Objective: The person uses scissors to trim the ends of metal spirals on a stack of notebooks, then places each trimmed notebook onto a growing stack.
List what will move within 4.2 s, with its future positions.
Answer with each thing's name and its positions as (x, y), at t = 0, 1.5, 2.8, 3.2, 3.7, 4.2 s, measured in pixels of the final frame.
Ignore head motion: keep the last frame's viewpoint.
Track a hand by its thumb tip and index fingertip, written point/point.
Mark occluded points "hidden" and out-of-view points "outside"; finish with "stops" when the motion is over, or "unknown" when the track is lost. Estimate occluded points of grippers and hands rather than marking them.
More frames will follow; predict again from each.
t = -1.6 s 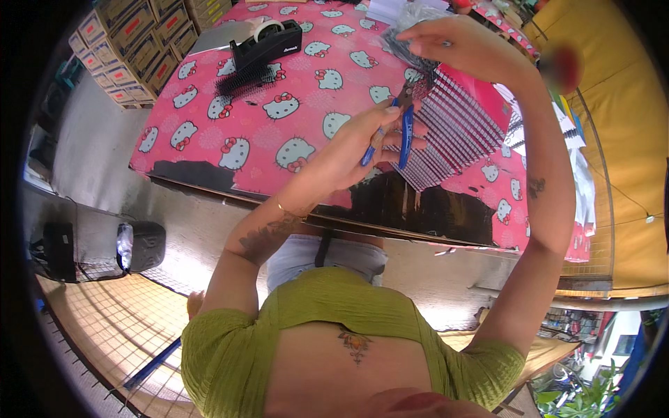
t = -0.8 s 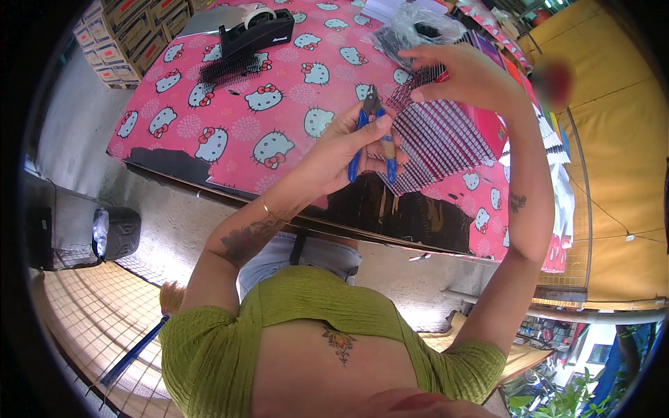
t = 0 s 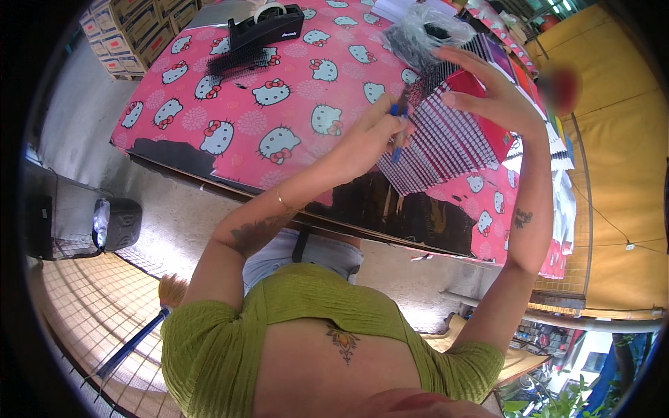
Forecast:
blue-handled wire cutters: (399, 119) (422, 127) (418, 131) (418, 137) (412, 140) (411, 142)
left hand: (405, 114)/(411, 115) (425, 107)/(429, 122) (421, 113)/(426, 125) (418, 118)/(423, 132) (413, 125)/(418, 139) (416, 124)/(419, 138)
right hand: (449, 99)/(442, 52) (421, 71)/(419, 64) (415, 82)/(421, 74) (413, 78)/(417, 73) (407, 78)/(417, 69) (408, 83)/(421, 73)

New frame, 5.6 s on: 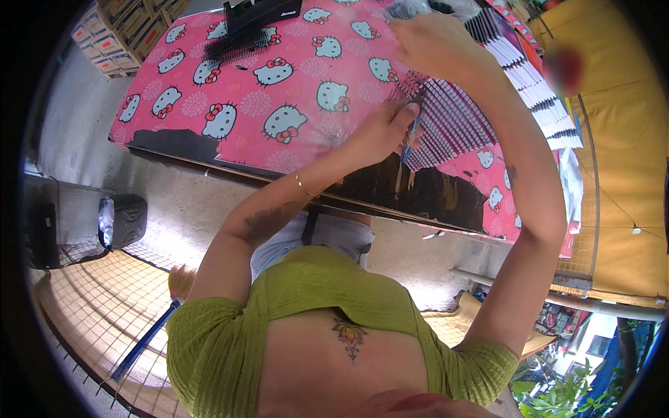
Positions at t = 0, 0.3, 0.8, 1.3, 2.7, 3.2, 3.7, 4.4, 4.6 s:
blue-handled wire cutters: (413, 122) (412, 119) (408, 123) (403, 127) (397, 134) (396, 135) (394, 136) (392, 140) (391, 144)
left hand: (415, 106)/(419, 116) (414, 100)/(419, 115) (409, 101)/(414, 113) (406, 108)/(410, 120) (402, 119)/(403, 129) (402, 117)/(404, 126) (395, 117)/(399, 132) (397, 124)/(399, 133) (392, 128)/(395, 138)
right hand: (401, 47)/(410, 39) (417, 72)/(421, 59) (405, 62)/(406, 62) (403, 71)/(406, 69) (399, 77)/(401, 75) (399, 83)/(399, 80) (389, 79)/(390, 77) (394, 87)/(395, 83) (389, 88)/(390, 83)

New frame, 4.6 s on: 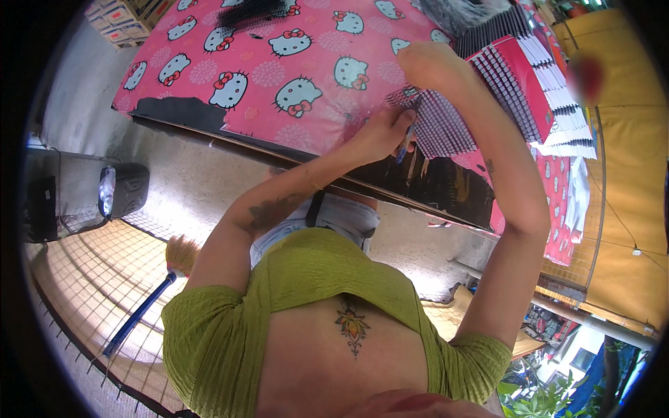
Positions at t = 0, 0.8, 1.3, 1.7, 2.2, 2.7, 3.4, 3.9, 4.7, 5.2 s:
blue-handled wire cutters: (409, 129) (405, 127) (403, 127) (398, 132) (395, 133) (395, 134) (392, 135) stops
left hand: (412, 113)/(414, 123) (414, 112)/(413, 122) (410, 114)/(409, 125) (404, 114)/(406, 125) (400, 115)/(401, 127) (398, 115)/(400, 128) stops
right hand: (413, 71)/(414, 66) (413, 76)/(412, 71) (410, 79)/(407, 76) (409, 85)/(406, 78) (404, 83)/(402, 79) (399, 82)/(398, 79) (395, 89)/(394, 86) (393, 92)/(391, 87) (390, 92)/(387, 88) (388, 93)/(386, 90)

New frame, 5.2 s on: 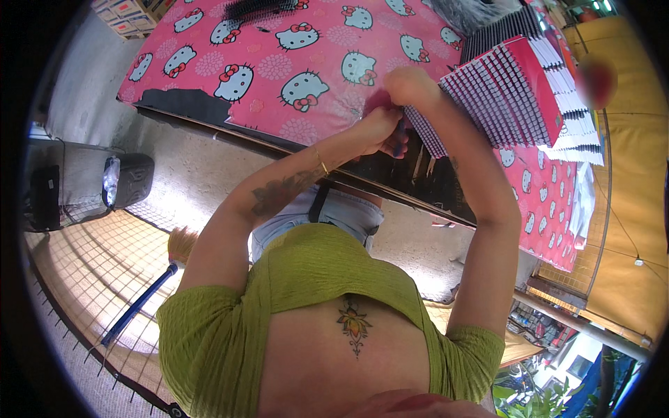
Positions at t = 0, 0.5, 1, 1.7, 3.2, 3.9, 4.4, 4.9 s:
blue-handled wire cutters: (397, 136) (338, 74) (349, 63) (349, 63) (478, 70) (484, 71) (475, 78) (472, 80)
bunch of black spiral wire offcuts: hidden (390, 52) (358, 69) hidden hidden hidden hidden hidden
left hand: (400, 113)/(409, 126) (343, 74)/(337, 62) (336, 50)/(365, 54) (451, 4)/(446, 4) (452, 69)/(456, 68) (465, 84)/(461, 57) (460, 92)/(453, 67) (451, 90)/(450, 64)
right hand: (396, 90)/(394, 87) (370, 49)/(371, 50) (353, 65)/(365, 48) (357, 127)/(363, 115) (495, 74)/(491, 38) (497, 76)/(494, 49) stops

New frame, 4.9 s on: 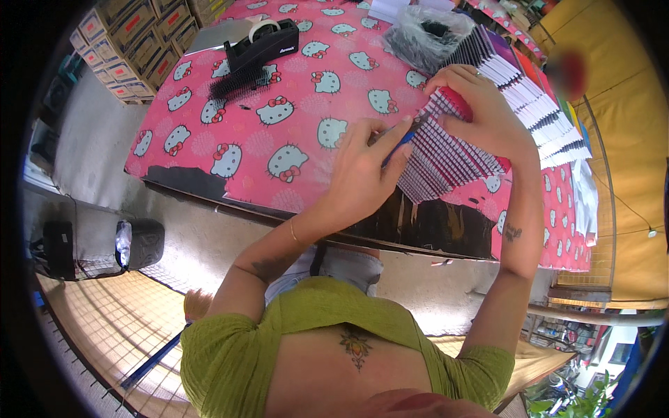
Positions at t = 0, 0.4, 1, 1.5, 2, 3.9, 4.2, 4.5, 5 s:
blue-handled wire cutters: (406, 137) (400, 138) (397, 150) (394, 156) (391, 158) (382, 162) (382, 170) stops
left hand: (403, 145)/(401, 118) (403, 148)/(397, 127) (394, 147)/(400, 138) (384, 144)/(400, 149) (385, 152)/(396, 150) (379, 160)/(383, 161) (375, 160)/(386, 166) (374, 162)/(385, 169) (374, 165)/(384, 172)

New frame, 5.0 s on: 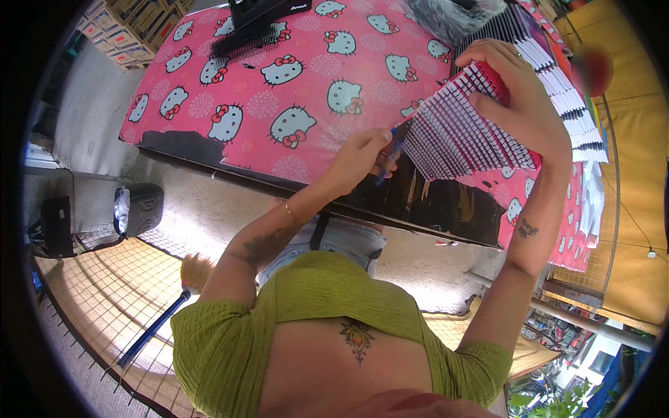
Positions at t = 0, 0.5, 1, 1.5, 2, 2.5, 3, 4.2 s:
blue-handled wire cutters: (394, 146) (390, 149) (387, 145) (385, 145) (381, 147) (378, 154) (376, 143) (380, 142)
left hand: (387, 136)/(398, 144) (384, 136)/(389, 140) (390, 146)/(387, 136) (388, 147)/(381, 133) (380, 145)/(376, 141) (374, 141)/(378, 151) (375, 144)/(372, 156) (379, 147)/(375, 142)

